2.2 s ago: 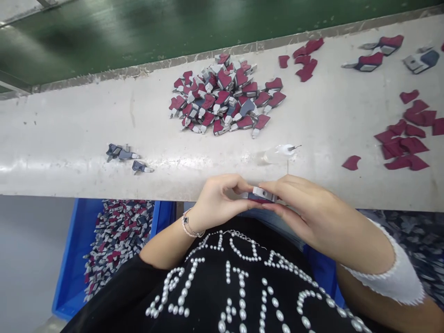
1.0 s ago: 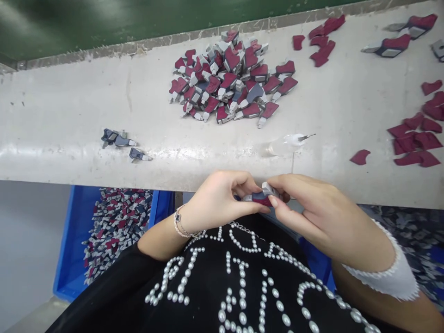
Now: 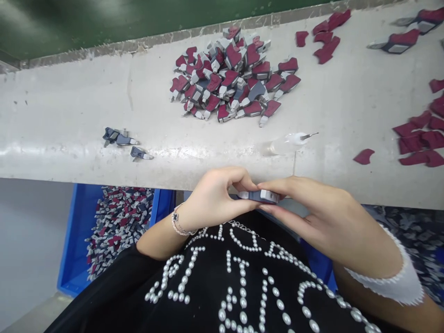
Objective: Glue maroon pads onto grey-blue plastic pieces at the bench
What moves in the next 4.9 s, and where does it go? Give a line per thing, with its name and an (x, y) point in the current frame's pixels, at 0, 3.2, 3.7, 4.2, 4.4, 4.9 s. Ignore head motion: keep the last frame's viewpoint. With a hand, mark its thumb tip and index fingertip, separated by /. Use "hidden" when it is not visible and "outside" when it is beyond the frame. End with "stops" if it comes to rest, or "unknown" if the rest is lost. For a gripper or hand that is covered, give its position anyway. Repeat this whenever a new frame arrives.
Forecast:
clear glue bottle with needle tip: (289, 142) (289, 142) (289, 142) (289, 142) (282, 146) (321, 146)
grey-blue plastic piece: (124, 140) (124, 140) (124, 140) (132, 143) (135, 145) (158, 116)

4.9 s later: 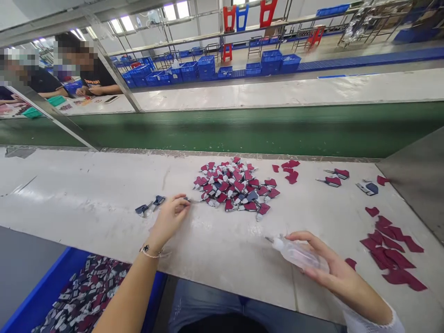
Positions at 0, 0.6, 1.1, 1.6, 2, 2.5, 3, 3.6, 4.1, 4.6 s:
clear glue bottle with needle tip: (302, 255) (335, 273) (314, 256) (319, 287) (317, 289) (314, 292) (309, 293) (315, 312) (323, 302) (318, 297)
grey-blue plastic piece: (185, 201) (260, 239) (256, 254) (260, 268) (260, 268) (262, 269) (262, 267) (261, 263) (260, 264) (265, 269)
left hand: (191, 207)/(190, 208) (258, 251)/(260, 232) (263, 267)/(264, 257) (277, 305)/(264, 259) (276, 290)/(263, 264) (280, 292)/(265, 264) (279, 290)/(266, 262) (265, 282)/(263, 257) (261, 280)/(265, 257) (271, 290)/(269, 263)
right hand: (298, 258)/(288, 240) (326, 287)/(308, 256) (301, 266)/(288, 243) (286, 282)/(299, 275) (281, 287)/(294, 278) (279, 290)/(287, 276) (278, 286)/(282, 273) (277, 301)/(284, 298) (290, 294)/(299, 294) (284, 289)/(293, 286)

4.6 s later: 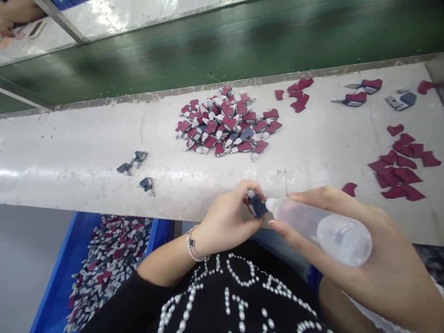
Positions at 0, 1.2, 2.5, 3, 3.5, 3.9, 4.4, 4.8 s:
clear glue bottle with needle tip: (323, 229) (379, 198) (272, 160) stops
grey-blue plastic piece: (257, 204) (242, 194) (237, 189) (249, 191) (248, 192) (254, 194) (259, 205) (258, 206)
maroon pad: (350, 189) hidden (349, 190) (294, 200) (248, 198) (256, 197) (263, 211) (261, 211)
left hand: (262, 221)/(262, 199) (258, 211)/(240, 188) (245, 197)/(237, 186) (258, 202)/(247, 190) (253, 200)/(247, 193) (262, 207)/(255, 196) (272, 228)/(263, 209) (269, 228)/(264, 208)
right hand: (277, 224)/(288, 220) (344, 194)/(333, 175) (333, 175)/(346, 181) (287, 198)/(288, 202) (254, 199)/(255, 205) (259, 196)/(265, 204) (264, 201)/(264, 212) (264, 200)/(265, 214)

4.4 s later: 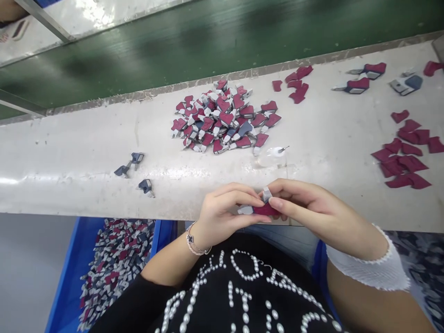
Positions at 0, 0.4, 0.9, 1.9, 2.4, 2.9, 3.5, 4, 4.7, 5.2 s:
clear glue bottle with needle tip: (272, 154) (272, 154) (272, 154) (272, 154) (272, 154) (272, 154) (273, 159) (341, 190) (308, 203) (307, 211)
grey-blue plastic piece: (259, 203) (259, 205) (260, 201) (258, 218) (260, 209) (191, 152) (147, 139) stops
maroon pad: (264, 210) (262, 210) (260, 207) (267, 211) (270, 213) (194, 167) (146, 137) stops
grey-blue plastic piece: (137, 158) (137, 158) (137, 158) (137, 158) (137, 158) (137, 158) (141, 155) (231, 169) (251, 203) (251, 207)
left hand: (274, 227)/(264, 207) (271, 226)/(265, 206) (263, 216)/(258, 200) (263, 230)/(248, 228) (263, 219)/(257, 225) (193, 148)/(206, 162) (139, 161)/(139, 155) (232, 174)/(229, 166) (268, 228)/(254, 199) (271, 229)/(256, 202)
right hand: (265, 200)/(265, 210) (265, 198)/(266, 212) (267, 209)/(259, 204) (271, 219)/(251, 217) (268, 215)/(257, 214) (287, 188)/(291, 186) (265, 170)/(261, 154) (315, 192)/(314, 179) (282, 221)/(282, 197) (269, 216)/(283, 206)

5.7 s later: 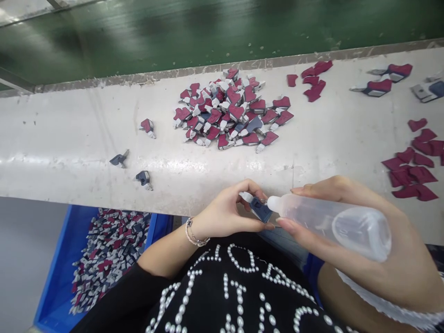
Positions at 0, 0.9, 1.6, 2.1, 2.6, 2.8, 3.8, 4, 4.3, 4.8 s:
clear glue bottle with needle tip: (334, 223) (338, 244) (346, 233) (339, 236) (345, 186) (323, 179) (288, 170) stops
grey-blue plastic piece: (259, 208) (253, 202) (256, 205) (254, 205) (242, 197) (242, 198) (242, 189) (245, 190) (247, 190) (254, 193)
maroon pad: hidden hidden hidden hidden hidden hidden hidden (416, 166) (386, 186) (288, 218)
left hand: (275, 230)/(261, 203) (266, 224)/(256, 197) (270, 226)/(260, 202) (270, 226)/(258, 200) (260, 223)/(241, 192) (260, 224)/(241, 192) (259, 205)/(242, 187) (263, 205)/(245, 187) (266, 206)/(249, 187) (266, 209)/(252, 191)
right hand: (282, 223)/(293, 210) (286, 238)/(292, 227) (288, 229)/(300, 216) (293, 235)/(300, 215) (321, 193)/(331, 172) (305, 186)/(312, 160) (406, 169)/(415, 168) (410, 168)/(412, 167) (382, 177)/(386, 170) (281, 216)/(285, 221)

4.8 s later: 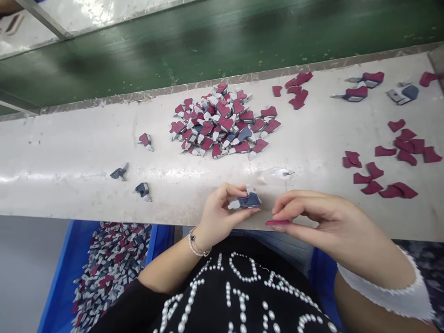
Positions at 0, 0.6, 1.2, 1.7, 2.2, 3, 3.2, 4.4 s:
grey-blue plastic piece: (248, 200) (249, 201) (249, 205) (250, 206) (253, 212) (255, 218) (258, 228) (251, 214)
maroon pad: (277, 223) (252, 208) (252, 206) (254, 210) (255, 217) (257, 224) hidden hidden
left hand: (259, 214)/(245, 198) (257, 212)/(248, 202) (262, 218)/(252, 203) (261, 224)/(251, 209) (259, 229)/(252, 219) (264, 233)/(263, 225) (262, 239)/(264, 231) (263, 229)/(250, 232)
right hand: (271, 221)/(275, 226) (257, 204)/(261, 212) (257, 206)/(267, 211) (260, 215)/(251, 200) (259, 217)/(251, 210) (265, 225)/(248, 218) (268, 232)/(252, 230) (261, 220)/(247, 217)

